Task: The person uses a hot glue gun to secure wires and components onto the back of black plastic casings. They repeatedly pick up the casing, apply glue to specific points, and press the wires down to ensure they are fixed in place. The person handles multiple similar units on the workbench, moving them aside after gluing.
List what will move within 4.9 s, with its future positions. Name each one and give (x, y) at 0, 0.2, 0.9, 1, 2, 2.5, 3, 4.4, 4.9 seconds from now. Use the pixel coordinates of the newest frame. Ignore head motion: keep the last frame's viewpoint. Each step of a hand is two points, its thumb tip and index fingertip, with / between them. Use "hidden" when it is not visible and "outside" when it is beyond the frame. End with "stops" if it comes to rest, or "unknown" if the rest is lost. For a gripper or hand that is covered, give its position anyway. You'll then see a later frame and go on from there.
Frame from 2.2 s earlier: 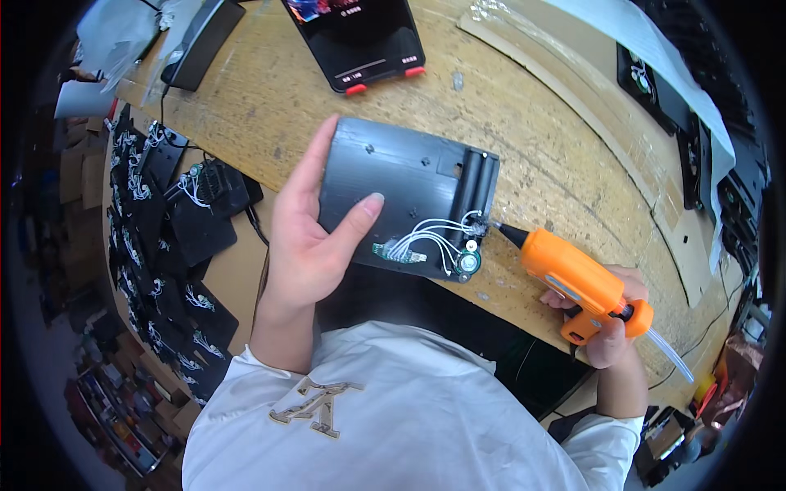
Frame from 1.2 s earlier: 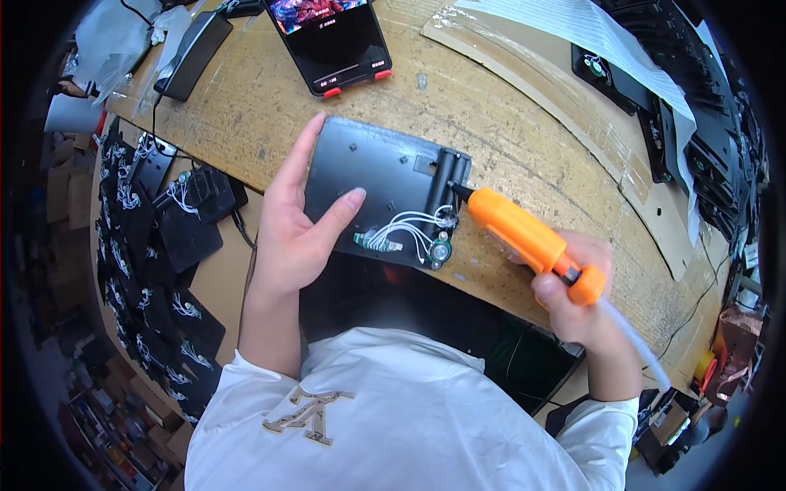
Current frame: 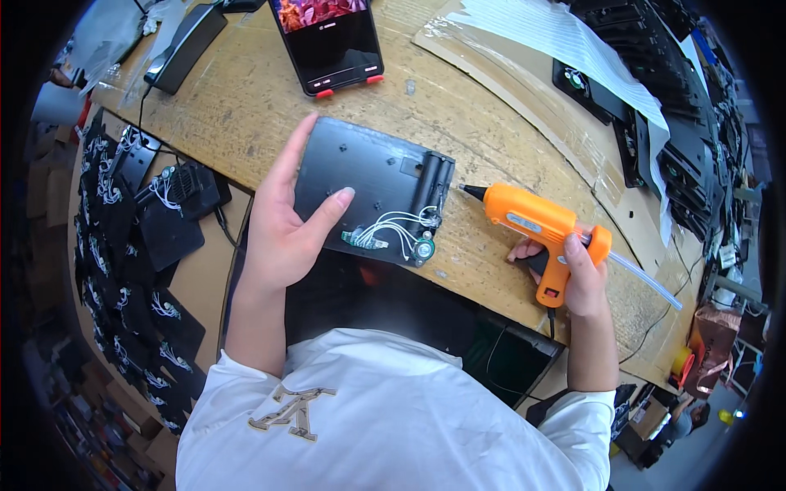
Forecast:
black plastic casing with white wires: (373, 190) (374, 191) (374, 192) (370, 210) (349, 295) (346, 270) (320, 244) (387, 314) (382, 319)
orange hot glue gun: (544, 227) (559, 223) (586, 206) (575, 213) stops
right hand: (567, 239)/(527, 224) (572, 238)/(548, 228) (589, 237)/(609, 210) (582, 245)/(602, 224) (445, 315)/(452, 306) (560, 292)/(555, 292) (691, 331)/(692, 347) (470, 338)/(475, 295) (455, 331)/(465, 295)

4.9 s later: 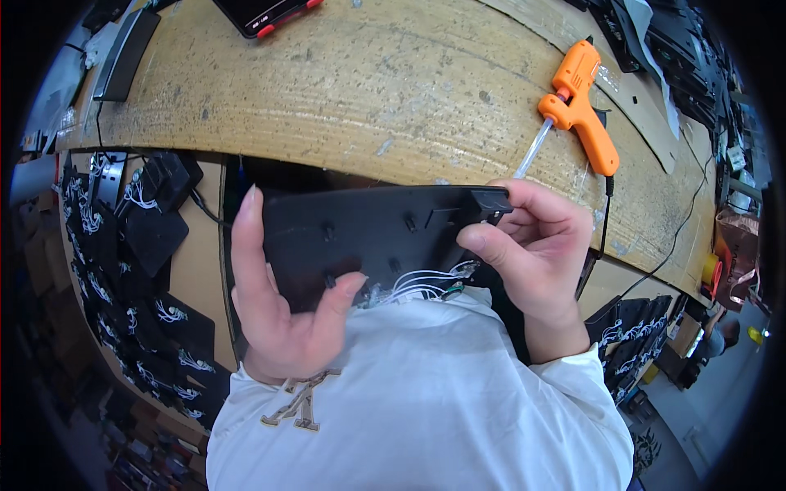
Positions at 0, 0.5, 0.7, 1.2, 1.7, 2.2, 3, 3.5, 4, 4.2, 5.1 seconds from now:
black plastic casing with white wires: (375, 243) (362, 228) (373, 240) (363, 238) (376, 228) (521, 225) (404, 208) (383, 209) (298, 52) (366, 80) (377, 88)
left hand: (354, 278)/(249, 188) (337, 253)/(227, 170) (352, 278)/(240, 195) (342, 273)/(220, 187) (356, 258)/(250, 172) (473, 269)/(446, 124) (362, 222)/(306, 126) (343, 214)/(289, 124) (231, 80)/(156, 4) (309, 91)/(243, 1) (311, 110)/(293, 70)
right hand: (469, 242)/(470, 194) (457, 234)/(463, 178) (472, 224)/(472, 176) (465, 256)/(460, 181) (457, 231)/(467, 167) (585, 274)/(593, 224) (506, 225)/(484, 235) (512, 190)/(459, 211) (734, 387)/(740, 372) (699, 315)/(703, 319) (683, 354)/(682, 304)

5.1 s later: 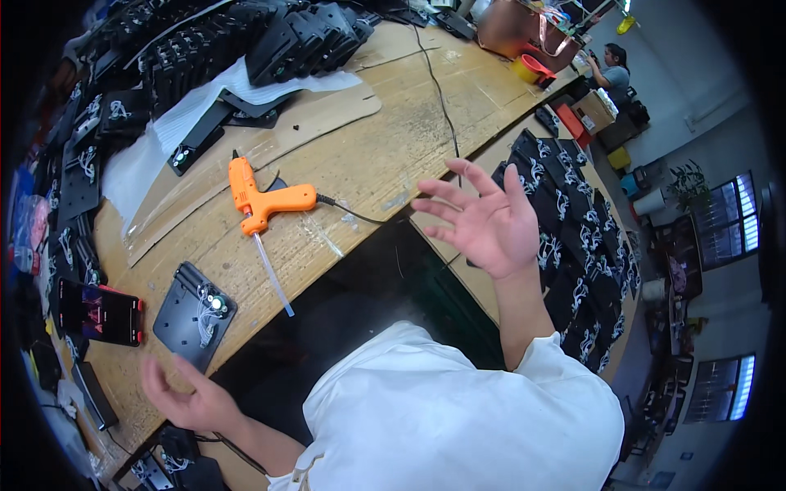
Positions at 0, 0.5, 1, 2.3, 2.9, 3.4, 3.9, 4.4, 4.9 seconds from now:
left hand: (175, 359)/(155, 353) (465, 228)/(466, 157) (431, 227)/(423, 175) (469, 280)/(460, 254) (448, 253)/(451, 251) (397, 301)/(402, 296) (340, 422)/(318, 438) (231, 474)/(237, 477) (196, 356)/(174, 337)
right hand: (512, 164)/(445, 160) (412, 238)/(367, 198) (426, 239)/(413, 186) (474, 233)/(476, 289) (453, 252)/(461, 301) (465, 247)/(471, 289) (298, 309)/(317, 328) (459, 122)/(457, 143) (247, 236)/(247, 232)

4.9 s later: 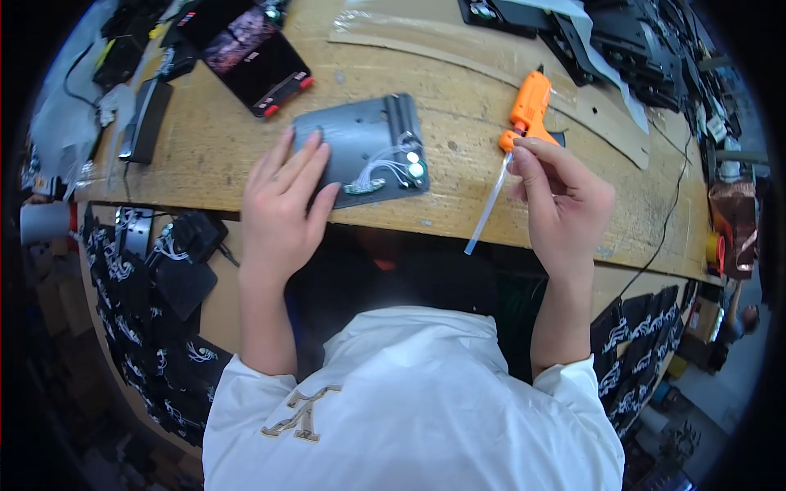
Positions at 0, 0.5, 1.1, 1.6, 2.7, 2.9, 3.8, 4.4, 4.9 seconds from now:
black plastic casing with white wires: (361, 150) (339, 166) (314, 214) (377, 292) (344, 249) (332, 233) (371, 226) (376, 226) (387, 231)
left hand: (320, 189)/(316, 150) (264, 216)/(265, 222) (248, 270)/(274, 282) (281, 311)/(308, 331) (330, 315)/(372, 304) (308, 294)/(360, 304) (347, 281)/(394, 289) (350, 281)/(396, 292) (363, 279)/(404, 290)
right hand: (524, 159)/(527, 155) (502, 278)/(511, 283) (485, 289)/(480, 279) (443, 343)/(436, 339) (621, 187)/(616, 178) (719, 256)/(715, 235) (632, 259)/(639, 252) (526, 310)/(519, 313) (534, 309)/(531, 296)

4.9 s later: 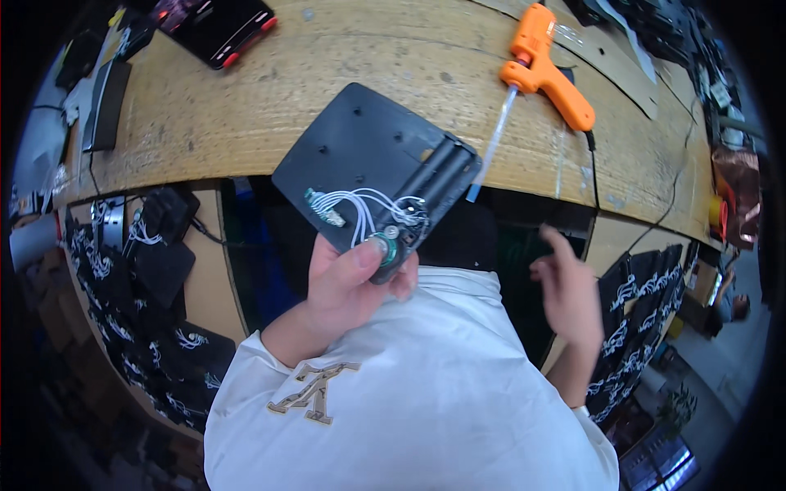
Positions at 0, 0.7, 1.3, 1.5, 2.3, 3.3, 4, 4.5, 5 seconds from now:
black plastic casing with white wires: (377, 174) (280, 160) (270, 170) (278, 172) (283, 182) (278, 188) (286, 185) (284, 172) (250, 174)
orange hot glue gun: (538, 66) (516, 224) (523, 95) (504, 110) stops
left hand: (349, 234)/(400, 246) (322, 222)/(370, 205) (336, 234)/(368, 198) (336, 249)/(368, 206) (348, 267)/(351, 208) (343, 287)/(337, 214) (346, 280)/(351, 221) (330, 254)/(356, 220) (295, 236)/(314, 209)
right hand: (545, 265)/(541, 251) (538, 272)/(496, 247) (531, 128)/(543, 91) (443, 208)/(446, 160) (395, 210)/(393, 191) (385, 213)/(381, 195) (404, 201)/(408, 190) (649, 207)/(645, 208) (649, 243)/(650, 250)

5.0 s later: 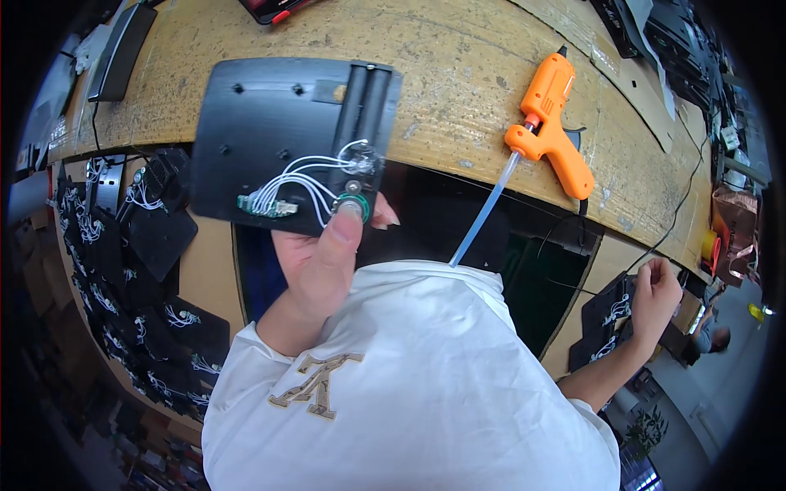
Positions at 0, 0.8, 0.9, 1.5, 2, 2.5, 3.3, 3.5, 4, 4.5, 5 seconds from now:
black plastic casing with white wires: (296, 144) outside outside (550, 12) outside outside outside outside (345, 1) (421, 52) (421, 52)
left hand: (342, 220)/(360, 192) (536, 39)/(503, 40) (540, 29)/(508, 27) (532, 45)/(514, 27) (512, 38)/(493, 19) (357, 35)/(370, 38) (390, 74)/(399, 69) (404, 83)/(408, 81) (337, 61)/(358, 41) (302, 168)/(300, 206) (527, 337)/(539, 323)
right hand: (648, 265)/(648, 272) (692, 169)/(690, 172) (690, 163)/(688, 168) (685, 179)/(683, 185) (691, 228)/(688, 230) (683, 430)/(689, 425) (474, 306)/(478, 305) (491, 288)/(494, 285) (533, 198)/(519, 191) (541, 218)/(538, 214) (538, 234)/(531, 233)

